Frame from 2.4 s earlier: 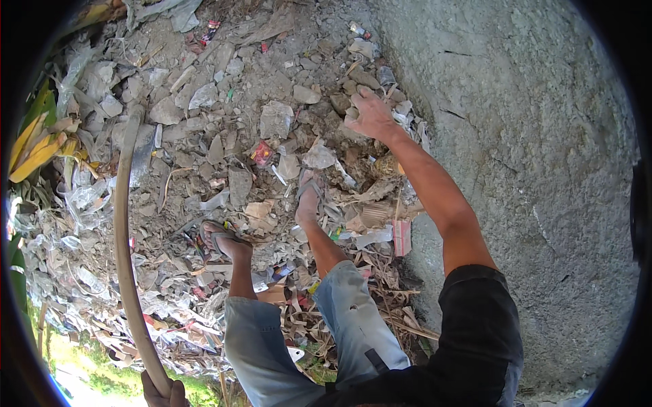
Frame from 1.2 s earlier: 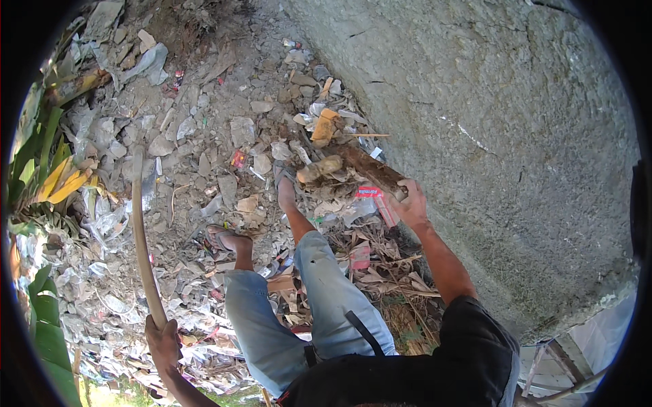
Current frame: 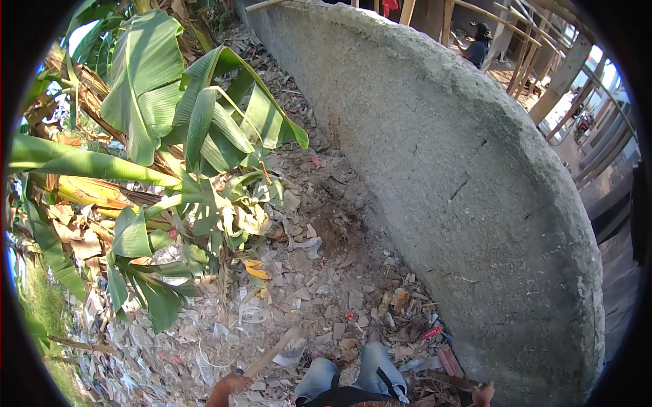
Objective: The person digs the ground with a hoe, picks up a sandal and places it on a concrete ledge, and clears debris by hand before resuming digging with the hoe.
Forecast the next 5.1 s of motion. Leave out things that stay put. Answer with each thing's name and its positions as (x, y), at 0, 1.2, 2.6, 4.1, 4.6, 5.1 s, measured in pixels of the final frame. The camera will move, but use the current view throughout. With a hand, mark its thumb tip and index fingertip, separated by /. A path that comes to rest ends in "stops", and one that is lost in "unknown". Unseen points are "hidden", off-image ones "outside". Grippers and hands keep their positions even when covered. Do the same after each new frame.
hoe with wooden handle: (271, 353) (275, 394) (256, 373) stops
left hand: (250, 384)/(250, 385) outside (242, 393)/(241, 396) (247, 398)/(246, 400) stops
right hand: (471, 383)/(482, 379) (423, 343)/(425, 342) (412, 393)/(412, 394) unknown

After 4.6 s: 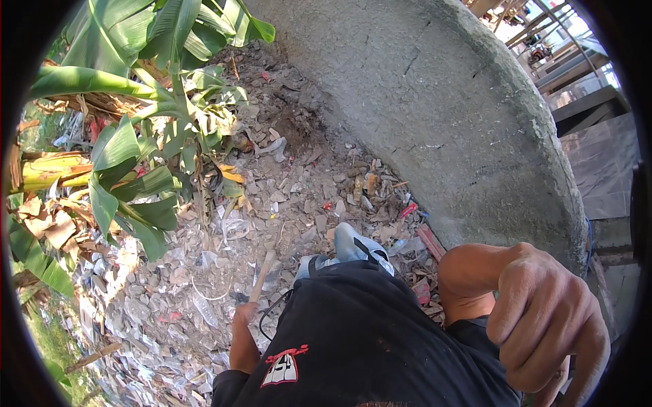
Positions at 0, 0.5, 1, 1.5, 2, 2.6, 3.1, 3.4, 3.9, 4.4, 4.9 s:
hoe with wooden handle: (261, 278) (261, 280) (261, 283) (260, 285) (261, 288) (260, 291) (259, 291) (260, 286) (263, 280) (263, 275) (262, 272)
cigarette: (494, 275) (410, 213) (360, 181) hidden hidden hidden hidden hidden hidden (389, 255) (390, 259)
left hand: (259, 304)/(256, 307) (262, 309)/(260, 312) (265, 310)/(263, 313) (269, 308)/(266, 312) (272, 304)/(268, 307) (272, 305)/(270, 307) (271, 303)/(269, 305) (272, 300)/(270, 301) (265, 304)/(265, 308) (255, 298)/(255, 300) (251, 297)/(251, 299)
right hand: outside outside (428, 185)/(385, 145) (390, 235)/(393, 239) (381, 205)/(384, 209) (374, 212)/(378, 215) (370, 209)/(374, 212) (373, 208)/(377, 211) (379, 225)/(379, 226) (392, 255)/(393, 258) (390, 259)/(391, 261)

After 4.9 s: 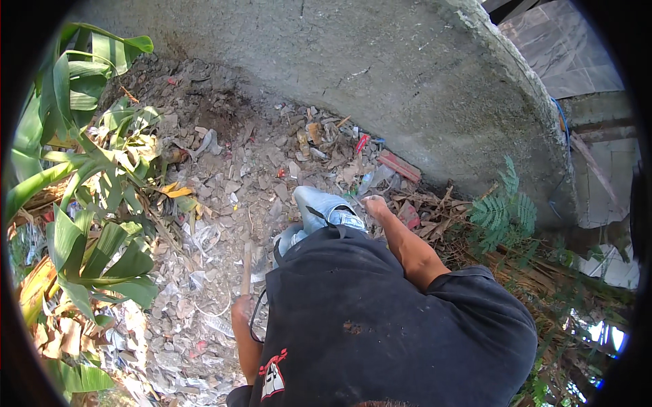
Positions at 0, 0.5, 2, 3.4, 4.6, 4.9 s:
hoe with wooden handle: (247, 269) (247, 271) (246, 271) (258, 233) (292, 131) (282, 122)
left hand: (249, 296)/(250, 299) (250, 294)/(251, 297) (252, 294)/(253, 296) (287, 280)/(285, 286) (320, 179)/(316, 181) (309, 177)/(305, 177)
right hand: (360, 200)/(361, 202) (362, 192)/(362, 194) (362, 190)/(362, 195) (298, 186)/(305, 184) (288, 137)/(291, 133) (275, 127)/(279, 122)

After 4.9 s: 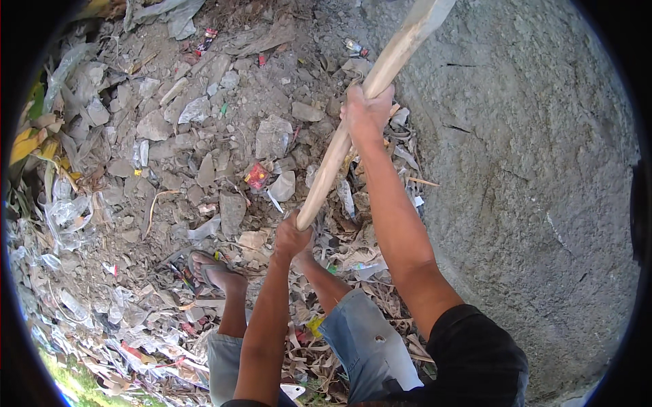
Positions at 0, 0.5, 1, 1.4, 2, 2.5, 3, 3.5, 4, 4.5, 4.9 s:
hoe with wooden handle: (369, 94) (355, 90) (340, 105) (358, 141) (137, 303) (136, 310) (432, 69) (346, 44) (353, 126) (336, 149) (115, 352)
left hand: (311, 227)/(303, 216) (337, 240)/(328, 230) (343, 213)/(334, 205) (348, 280)/(333, 269) outside outside (361, 276)/(333, 253) (357, 186)/(343, 179) (363, 255)/(350, 250) (306, 324)/(293, 303) outside
right hand: (350, 90)/(366, 87) (338, 101)/(356, 95) (342, 75)/(350, 76) (343, 116)/(348, 121) (135, 278)/(142, 278) (139, 382)/(142, 367) (405, 75)/(422, 67) (337, 51)/(353, 35) (342, 125)/(359, 115) (329, 129)/(348, 121) outside/(130, 403)

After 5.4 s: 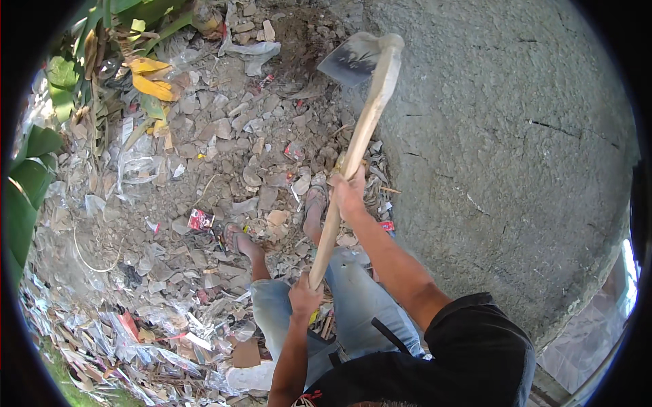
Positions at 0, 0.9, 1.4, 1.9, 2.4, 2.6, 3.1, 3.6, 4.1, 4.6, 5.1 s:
hoe with wooden handle: (358, 148) (334, 162) (321, 179) (171, 260) (395, 123) (380, 102) (334, 165) (306, 186) (147, 276) (394, 130) (336, 163)
left hand: (320, 284)/(309, 277) (337, 237)/(331, 236) (283, 274)/(275, 267) outside (360, 232)/(351, 225) (355, 185)/(350, 178) (340, 238)/(335, 236) (272, 268)/(264, 261) outside (353, 242)/(345, 233) (330, 230)/(322, 226)
right hand: (334, 177)/(345, 166) (326, 163)/(335, 158) (299, 174)/(304, 175) (175, 345)/(175, 317) (380, 135)/(387, 130) (370, 101)/(378, 99) (328, 162)/(336, 156) (298, 174)/(301, 176) (158, 357)/(157, 332) (373, 145)/(381, 141) (327, 159)/(330, 160)

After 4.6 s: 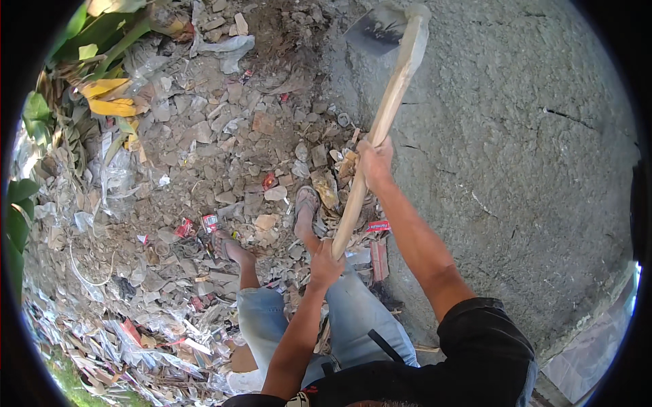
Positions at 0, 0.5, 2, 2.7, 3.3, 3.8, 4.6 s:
hoe with wooden handle: (383, 122) (323, 160) (328, 161) (335, 128) (329, 160) (203, 263) (364, 96)
left hand: (340, 251)/(331, 241) (318, 235)/(309, 230) (312, 307)/(302, 300) (368, 208)/(364, 208) (336, 240)/(333, 240) outside/(218, 399) (344, 199)/(335, 189)
right hand: (358, 141)/(368, 135) (314, 155)/(318, 156) (313, 188)/(325, 181) (331, 135)/(339, 127) (321, 159)/(327, 158) (190, 293)/(198, 283) (352, 98)/(361, 96)

